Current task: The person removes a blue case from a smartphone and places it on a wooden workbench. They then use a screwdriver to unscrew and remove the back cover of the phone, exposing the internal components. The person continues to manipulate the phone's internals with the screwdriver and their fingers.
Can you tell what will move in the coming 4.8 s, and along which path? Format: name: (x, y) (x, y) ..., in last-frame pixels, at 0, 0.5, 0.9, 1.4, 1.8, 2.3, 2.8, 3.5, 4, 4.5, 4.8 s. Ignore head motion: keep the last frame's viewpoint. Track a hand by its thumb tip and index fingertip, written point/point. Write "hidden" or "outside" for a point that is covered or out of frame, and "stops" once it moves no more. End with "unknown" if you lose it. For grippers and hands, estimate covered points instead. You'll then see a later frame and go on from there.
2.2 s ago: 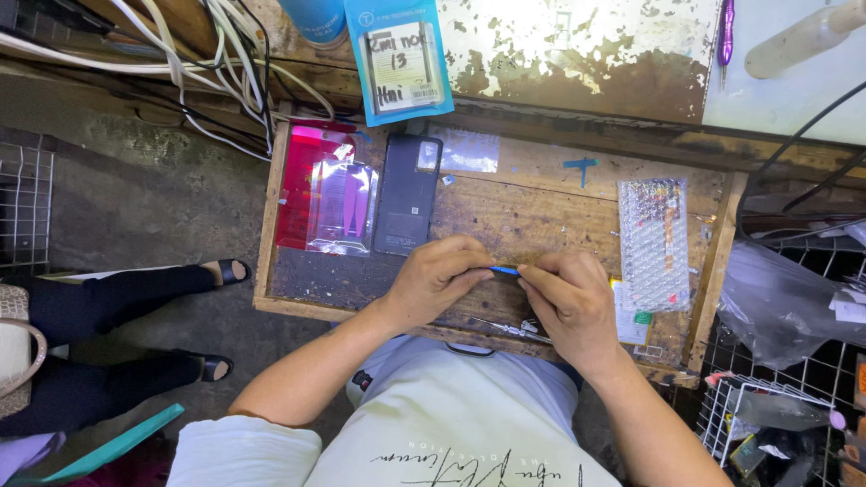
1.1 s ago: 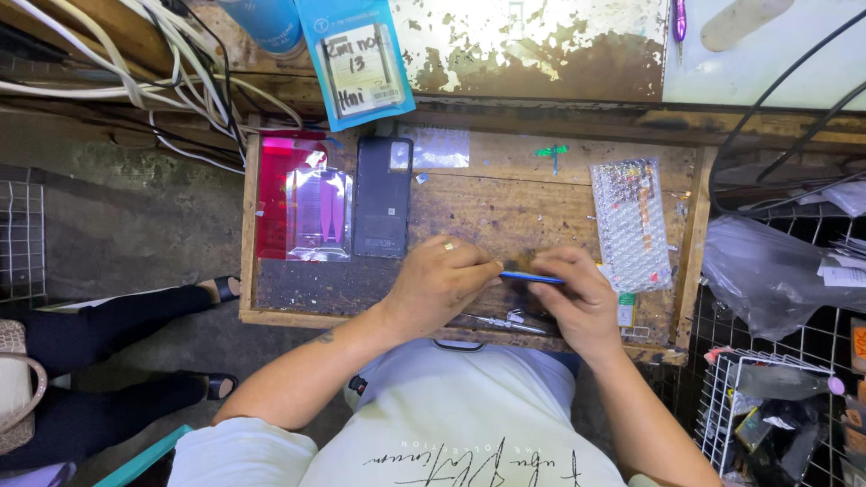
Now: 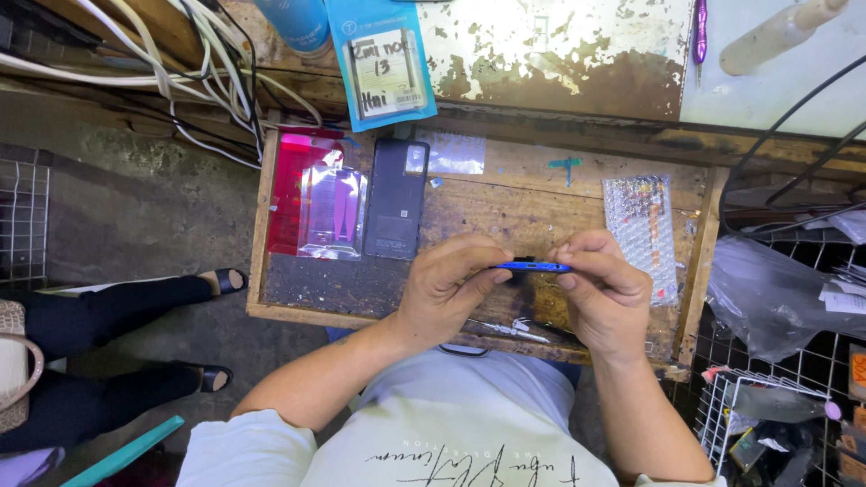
blue smartphone with open back: (530, 266) (484, 258) (496, 262) (499, 261) (510, 265) (507, 267) (523, 265) (550, 268) (551, 259) (541, 268) (530, 266)
left hand: (506, 278)/(506, 260) (452, 264)/(454, 254) (462, 285)/(457, 251) (474, 267)/(473, 256) (480, 274)/(477, 263) (480, 276)/(477, 264) (500, 277)/(498, 267) (517, 277)/(527, 265) (512, 260)/(515, 247) (496, 272)/(502, 247) (516, 274)/(519, 253)
right hand: (558, 282)/(566, 262) (522, 270)/(523, 249) (534, 270)/(527, 256) (512, 274)/(512, 260) (503, 277)/(501, 263) (527, 277)/(527, 267) (550, 273)/(554, 259) (588, 278)/(589, 265) (594, 283)/(610, 247) (566, 279)/(575, 252) (545, 280)/(550, 256)

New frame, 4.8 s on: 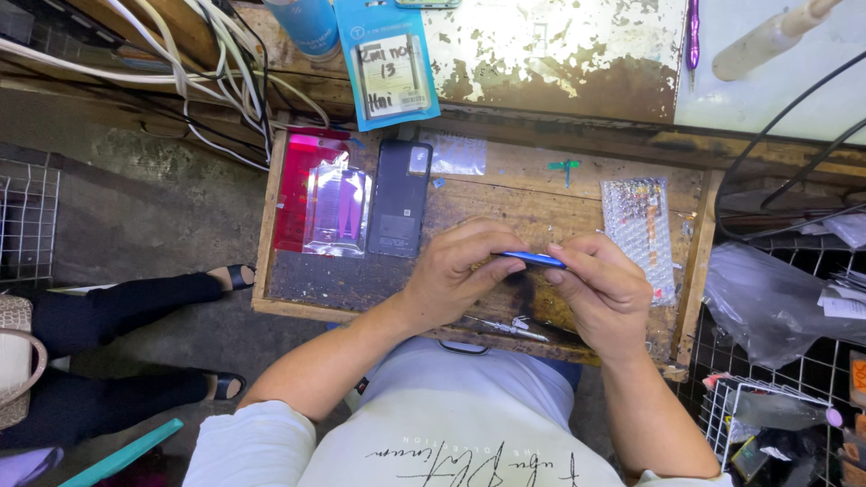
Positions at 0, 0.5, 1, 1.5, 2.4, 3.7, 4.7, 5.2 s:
blue smartphone with open back: (530, 260) (485, 240) (514, 250) (509, 262) (484, 268) (521, 260) (384, 230) (374, 230)
left hand: (517, 268)/(520, 247) (446, 238)/(449, 225) (487, 256)/(490, 242) (486, 268)/(487, 250) (461, 281)/(503, 237) (496, 317)/(495, 260) (365, 266)/(380, 232) (352, 266)/(373, 230)
right hand: (545, 274)/(550, 250) (532, 263)/(534, 244) (549, 263)/(545, 247) (539, 274)/(534, 259) (525, 296)/(526, 270) (543, 269)/(561, 247) (489, 187)/(497, 188) (460, 251)/(465, 245)

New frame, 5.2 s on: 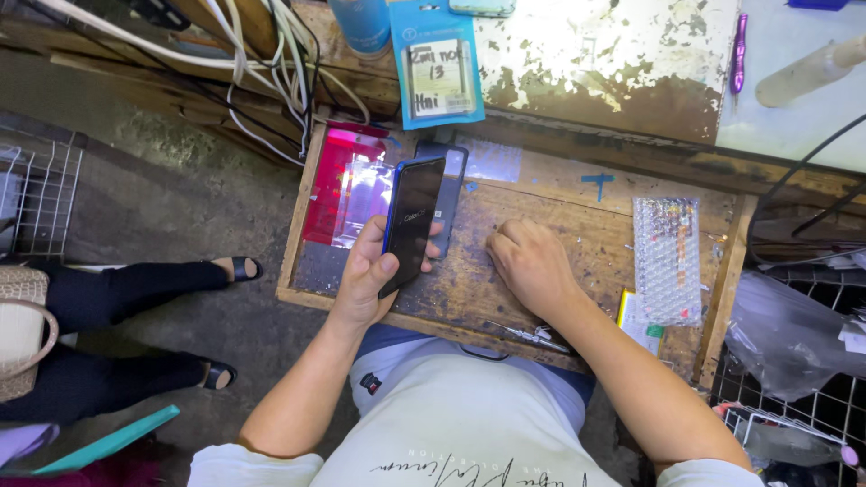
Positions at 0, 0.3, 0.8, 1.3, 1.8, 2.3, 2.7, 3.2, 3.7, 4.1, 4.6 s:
blue smartphone with open back: (411, 225) (413, 225) (430, 212) (439, 223) (450, 221) (472, 212) (527, 250) (521, 253) (519, 252) (508, 252) (504, 252)
left hand: (389, 259)/(408, 225) (394, 259)/(407, 226) (397, 241)/(428, 211) (407, 252)/(428, 232) (425, 254)/(435, 230) (451, 254)/(453, 230) (508, 284)/(513, 245) (504, 284)/(512, 248) (505, 281)/(520, 219) (482, 278)/(497, 223) (479, 277)/(495, 224)
right hand: (488, 253)/(493, 248) (497, 251)/(502, 244) (637, 426)/(625, 401) (498, 271)/(495, 260) (558, 269)/(559, 263) (560, 294)/(565, 288) (615, 366)/(617, 352) (586, 288)/(588, 271) (537, 288)/(541, 228) (520, 281)/(521, 224) (518, 283)/(516, 225)

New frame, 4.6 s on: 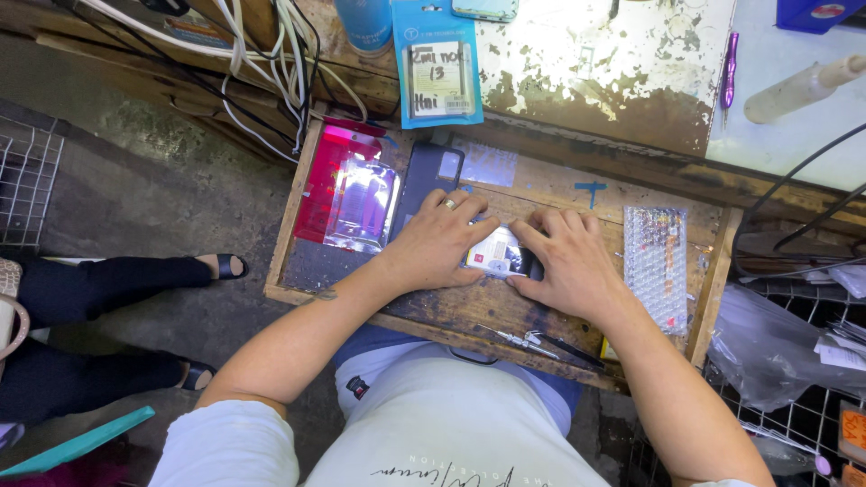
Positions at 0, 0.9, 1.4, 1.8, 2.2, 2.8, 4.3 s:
right hand: (514, 284)/(514, 226) (500, 275)/(508, 221) (499, 279)/(502, 269) (501, 283)/(499, 268) (503, 282)/(501, 268) (495, 277)/(496, 266) (568, 402)/(570, 390)

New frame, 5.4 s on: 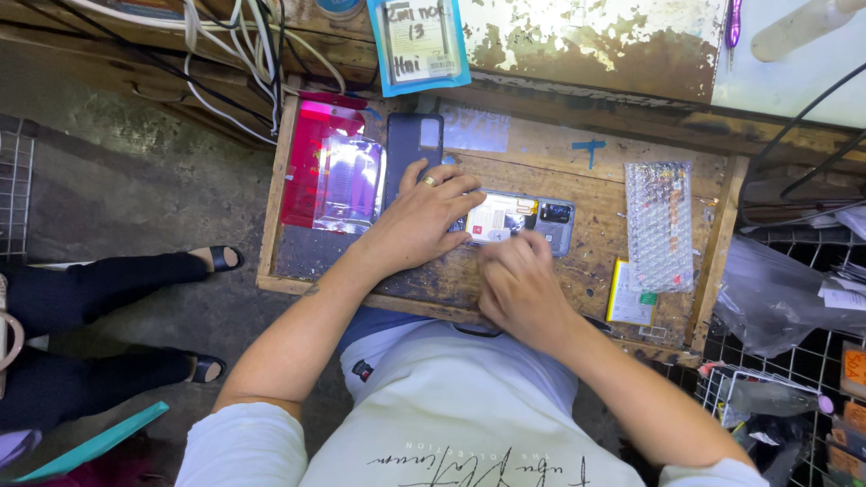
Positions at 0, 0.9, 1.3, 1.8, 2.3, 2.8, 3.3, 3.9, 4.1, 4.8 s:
silver screwdriver: (526, 309) (526, 309) (526, 309) (536, 309) (578, 272) (622, 287) (652, 253) (553, 208) (525, 195) (565, 209)
left hand: (463, 240)/(480, 200) (442, 234)/(451, 183) (436, 238)/(448, 187) (435, 241)/(444, 189) (460, 199)/(461, 178) (497, 30)/(495, 31) (499, 189)/(496, 183) (454, 254)/(467, 231) (460, 267)/(475, 236) (480, 256)/(484, 226)
right hand: (486, 286)/(485, 274) (578, 326)/(572, 306) (553, 329)/(537, 301) (555, 323)/(548, 305) (579, 283)/(588, 265) (614, 289)/(646, 268) (647, 251)/(686, 230) (534, 225)/(521, 190) (496, 244)/(504, 194) (559, 222)/(561, 181)

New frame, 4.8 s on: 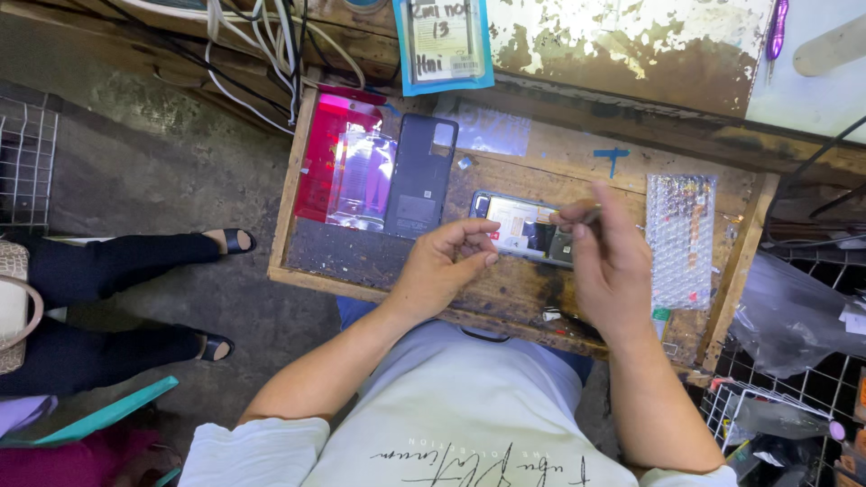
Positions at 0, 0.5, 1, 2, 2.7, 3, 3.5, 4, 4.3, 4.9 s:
silver screwdriver: (585, 221) (568, 245) (546, 238) (512, 188) hidden hidden hidden hidden (499, 184) (658, 267)
left hand: (494, 262)/(499, 231) (490, 255)/(498, 236) (492, 256)/(499, 235) (477, 201)/(498, 165) (479, 252)/(479, 186) (480, 255)/(478, 187) (479, 253)/(479, 186) (480, 252)/(480, 186) (480, 252)/(483, 186) (509, 45)/(506, 52)
right hand: (578, 233)/(583, 192) (574, 247)/(608, 226) (540, 247)/(571, 215) (503, 190)/(510, 173) (490, 187)/(497, 178) (490, 187)/(509, 183) (495, 186)/(508, 182) (503, 182)/(507, 175) (522, 185)/(523, 164) (644, 262)/(701, 242)

